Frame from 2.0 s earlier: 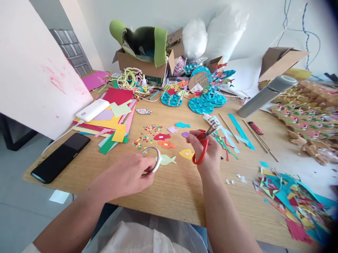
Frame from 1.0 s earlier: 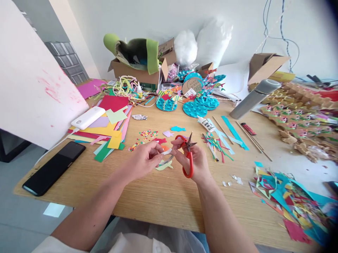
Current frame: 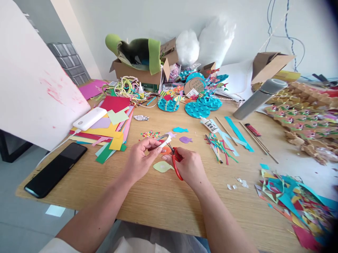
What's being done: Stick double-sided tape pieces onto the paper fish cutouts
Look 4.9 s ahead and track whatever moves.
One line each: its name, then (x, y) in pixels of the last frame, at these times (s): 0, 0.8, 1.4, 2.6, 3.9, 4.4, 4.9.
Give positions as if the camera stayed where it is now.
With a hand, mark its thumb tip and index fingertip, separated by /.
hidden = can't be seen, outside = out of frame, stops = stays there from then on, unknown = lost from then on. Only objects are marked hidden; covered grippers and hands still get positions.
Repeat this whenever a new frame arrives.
red-handled scissors: (174, 157) (174, 157) (175, 156) (167, 161) (191, 147) (204, 135) (211, 136)
roll of double-sided tape: (163, 141) (161, 142) (162, 141) (129, 139) stops
left hand: (163, 148)/(162, 147) (163, 148)/(162, 147) (163, 149)/(162, 148) (158, 148)/(156, 150) (161, 149)/(162, 144) (175, 147)/(176, 148) (191, 143)/(188, 139)
right hand: (163, 154)/(179, 163) (163, 154)/(180, 166) (167, 151)/(182, 164) (162, 158)/(174, 164) (180, 147)/(180, 151) (195, 136)/(196, 139) (203, 136)/(201, 137)

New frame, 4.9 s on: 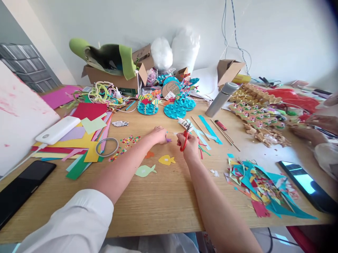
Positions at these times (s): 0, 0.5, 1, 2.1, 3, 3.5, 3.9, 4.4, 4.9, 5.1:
red-handled scissors: (185, 136) (179, 137) (173, 141) (173, 142) (172, 143) (175, 140) (173, 139) (176, 137) (173, 141) (165, 148)
roll of double-sided tape: (107, 147) (107, 147) (107, 147) (107, 147) (107, 147) (107, 147) (107, 147) (115, 142) (124, 136) (137, 146)
small white tape piece: hidden (168, 138) (163, 142) (163, 142) hidden hidden hidden (162, 144) stops
left hand: (170, 144)/(167, 140) (165, 142)/(163, 137) (165, 142)/(163, 137) (165, 142)/(164, 137) (165, 143)/(164, 136) (164, 144)/(165, 133) (165, 145)/(167, 134) (129, 139)/(124, 138) (127, 143)/(124, 147) (142, 151)/(141, 154)
right hand: (178, 136)/(177, 137) (171, 138)/(171, 140) (165, 143)/(166, 145) (164, 142)/(165, 145) (163, 138)/(167, 148) (163, 140)/(166, 136) (161, 142)/(165, 137) (173, 139)/(174, 137) (165, 139)/(167, 139) (154, 147)/(156, 146)

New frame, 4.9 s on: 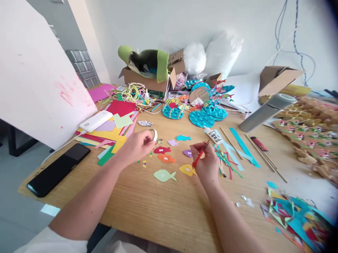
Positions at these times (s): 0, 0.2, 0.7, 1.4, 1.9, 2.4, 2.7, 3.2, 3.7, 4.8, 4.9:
red-handled scissors: (201, 152) (192, 157) (186, 160) (190, 159) (178, 162) (176, 164) (177, 164) (177, 163) (186, 159) (184, 163) (181, 165)
roll of double-sided tape: (151, 136) (162, 149) (163, 153) (163, 147) (165, 147) (165, 148) (165, 148) (165, 147) (135, 134) (134, 141) (134, 141)
small white tape piece: hidden hidden hidden hidden hidden hidden hidden (171, 148) (181, 143) hidden hidden
left hand: (153, 143)/(150, 147) (167, 155)/(166, 158) (168, 161)/(166, 164) (167, 152)/(165, 154) (169, 153)/(166, 154) (170, 154)/(167, 155) (170, 154)/(167, 155) (169, 154)/(167, 155) (144, 140)/(144, 141) (164, 154)/(164, 156) (165, 158)/(167, 160)
right hand: (192, 148)/(193, 148) (180, 153)/(182, 153) (175, 159)/(177, 157) (177, 157)/(182, 154) (171, 160)/(180, 166) (168, 162)/(181, 171) (167, 162)/(182, 173) (168, 161)/(182, 171) (180, 153)/(191, 166) (174, 159)/(178, 164) (174, 159)/(178, 165)

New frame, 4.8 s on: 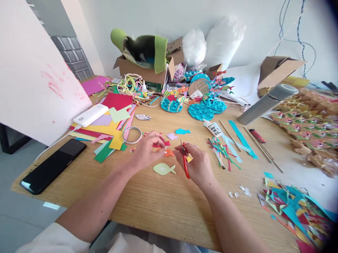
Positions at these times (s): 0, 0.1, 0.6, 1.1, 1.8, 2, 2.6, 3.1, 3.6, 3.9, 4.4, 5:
red-handled scissors: (185, 156) (182, 158) (178, 160) (188, 155) (215, 144) (214, 145) (204, 144) (202, 144) (201, 144) (204, 144) (202, 142) (206, 142)
blue paper fish: (182, 131) (182, 131) (182, 131) (182, 131) (186, 132) (186, 126) (190, 138) (191, 139) (191, 139) (190, 137) (189, 137) (178, 128)
small white tape piece: hidden hidden hidden hidden hidden hidden (193, 140) hidden hidden hidden hidden (177, 128)
left hand: (164, 148)/(164, 150) (165, 152)/(167, 154) (167, 156)/(172, 155) (174, 141)/(175, 144) (182, 133)/(181, 129) (183, 130)/(181, 127) (191, 141)/(190, 136) (192, 143)/(192, 138) (194, 145)/(191, 138) (189, 140)/(187, 135) (190, 140)/(188, 135) (173, 125)/(171, 120)
right hand: (174, 152)/(178, 158) (175, 153)/(178, 159) (176, 158)/(178, 161) (184, 152)/(184, 155) (202, 140)/(203, 144) (202, 139)/(202, 143) (193, 142)/(193, 145) (192, 143)/(193, 147) (191, 143)/(192, 147) (194, 139)/(194, 143) (194, 138)/(196, 134) (199, 135)/(201, 135)

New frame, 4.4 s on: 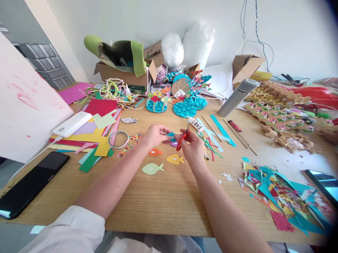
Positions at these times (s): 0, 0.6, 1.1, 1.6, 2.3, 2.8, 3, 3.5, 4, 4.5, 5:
red-handled scissors: (184, 138) (187, 137) (182, 140) (175, 147) (171, 151) (171, 151) (171, 148) (164, 158) (164, 157) (163, 156) (164, 154)
roll of double-sided tape: (119, 140) (119, 140) (120, 138) (152, 141) (151, 144) (149, 148) (147, 146) (147, 144) (147, 144) (147, 144) (146, 142)
blue paper fish: (171, 134) (162, 128) stops
left hand: (173, 137)/(171, 133) (158, 125)/(156, 120) (124, 143)/(122, 145) (156, 150)/(156, 152) (156, 153)/(156, 154) (155, 150)/(156, 149) (153, 147)/(153, 147) (152, 143)/(150, 144) (153, 145)/(151, 145) (154, 145)/(151, 144) (153, 145)/(148, 141)
right hand: (176, 134)/(179, 131) (180, 132)/(183, 131) (176, 134)/(179, 134) (164, 146)/(164, 145) (165, 149)/(166, 151) (164, 148)/(165, 151) (162, 146)/(166, 148) (152, 158)/(167, 163) (151, 157)/(165, 164) (152, 155)/(167, 162) (156, 151)/(169, 159)

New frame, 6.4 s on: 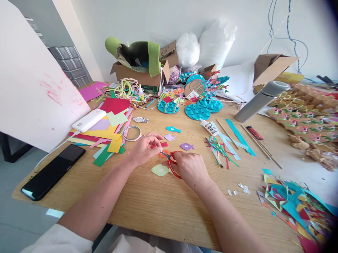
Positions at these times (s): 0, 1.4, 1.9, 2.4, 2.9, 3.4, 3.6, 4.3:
red-handled scissors: (171, 161) (192, 150) (193, 148) (198, 144) (197, 145) (199, 144) (199, 144) (196, 146)
small lilac paper fish: (170, 137) (171, 138) (171, 136) (186, 137) stops
small white tape piece: (161, 150) hidden hidden hidden hidden (187, 140) (186, 140) hidden
left hand: (162, 147)/(161, 149) (170, 137)/(168, 134) (170, 138)/(170, 133) (187, 139)/(184, 131) (185, 139)/(186, 131) (185, 139)/(186, 132) (186, 140)/(186, 133) (185, 139)/(182, 132)
right hand: (165, 162)/(176, 163) (185, 146)/(185, 149) (185, 145)/(184, 147) (188, 141)/(186, 143) (188, 142)/(186, 145) (189, 141)/(187, 145) (189, 141)/(188, 145) (189, 137)/(190, 148)

